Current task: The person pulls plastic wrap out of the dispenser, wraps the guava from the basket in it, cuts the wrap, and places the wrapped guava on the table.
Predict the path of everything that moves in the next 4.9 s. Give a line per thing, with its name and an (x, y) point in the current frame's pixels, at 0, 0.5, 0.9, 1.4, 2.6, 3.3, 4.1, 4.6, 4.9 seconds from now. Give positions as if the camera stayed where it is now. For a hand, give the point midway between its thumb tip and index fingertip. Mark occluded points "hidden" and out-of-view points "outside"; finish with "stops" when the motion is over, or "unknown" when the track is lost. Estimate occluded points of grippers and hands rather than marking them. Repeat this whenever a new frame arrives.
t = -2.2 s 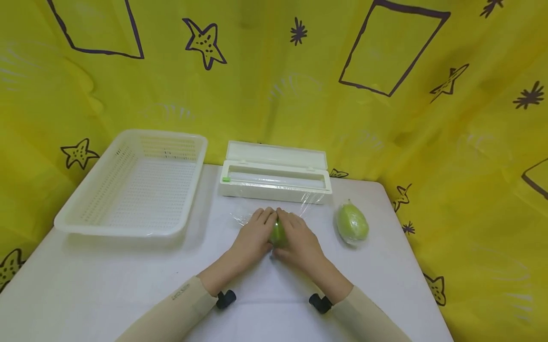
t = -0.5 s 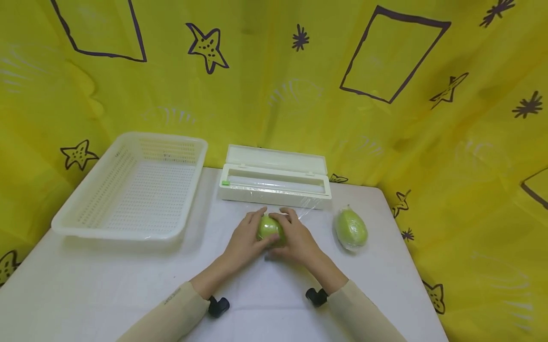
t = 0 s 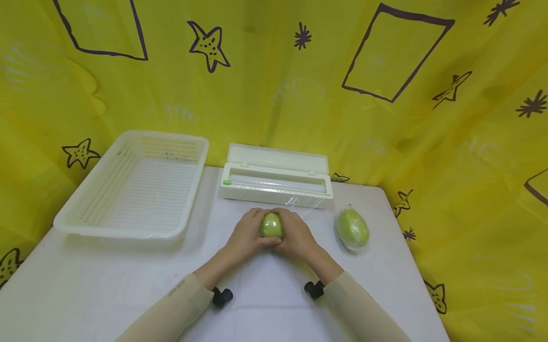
green guava: (271, 226) (270, 223) (269, 219) (273, 215) (277, 205) stops
clear plastic wrap sheet: (276, 210) (274, 209) (272, 208) (275, 205) (277, 199) stops
left hand: (281, 226) (276, 217) (272, 215) (273, 216) (273, 204) stops
right hand: (276, 228) (280, 225) (277, 221) (280, 217) (284, 205) (298, 204) (292, 208) stops

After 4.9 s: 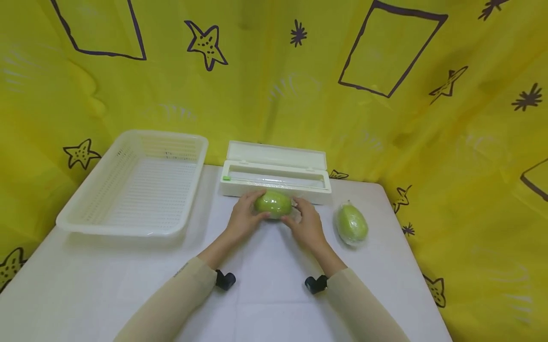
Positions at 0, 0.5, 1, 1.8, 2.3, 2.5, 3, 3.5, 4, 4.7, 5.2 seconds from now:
small green slide cutter: (226, 178) (226, 178) (226, 178) hidden hidden hidden hidden (324, 187) stops
left hand: (271, 202) (228, 195) (227, 183) (228, 179) (229, 180) (230, 179) (230, 178) (232, 178) (239, 190) (271, 205) (272, 201)
right hand: (293, 206) (303, 191) (238, 177) (233, 178) (249, 181) (248, 182) (253, 181) (330, 190) (330, 190) (307, 199) (289, 213)

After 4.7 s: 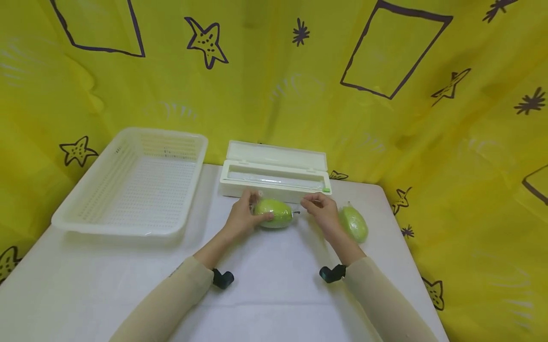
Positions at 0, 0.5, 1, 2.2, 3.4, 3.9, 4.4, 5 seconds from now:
green guava: (273, 214) (270, 209) (271, 207) (262, 212) (268, 214) (267, 214) (266, 218) (270, 226)
clear plastic wrap sheet: (277, 206) (271, 208) (272, 208) (264, 212) (269, 214) (268, 214) (266, 217) (270, 225)
left hand: (271, 206) (271, 202) (271, 200) (268, 202) (268, 200) (269, 196) (269, 197) (264, 218)
right hand: (307, 201) (289, 214) (278, 235) (272, 210) (276, 214) (276, 212) (273, 215) (291, 215)

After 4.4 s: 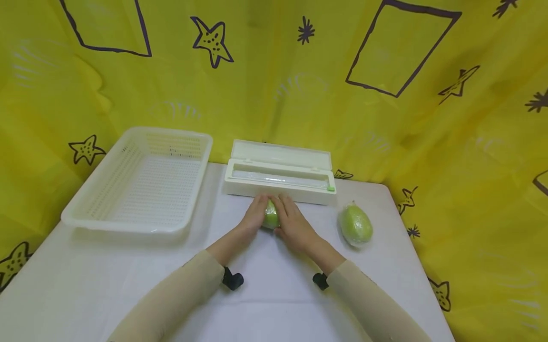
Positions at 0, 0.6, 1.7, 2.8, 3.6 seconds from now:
green guava: (271, 215) (273, 222) (259, 243) (274, 236) (315, 224)
clear plastic wrap sheet: (271, 215) (273, 222) (259, 243) (274, 236) (315, 224)
left hand: (273, 196) (269, 216) (272, 214) (267, 218) (309, 219)
right hand: (277, 213) (295, 214) (270, 232) (286, 235) (324, 217)

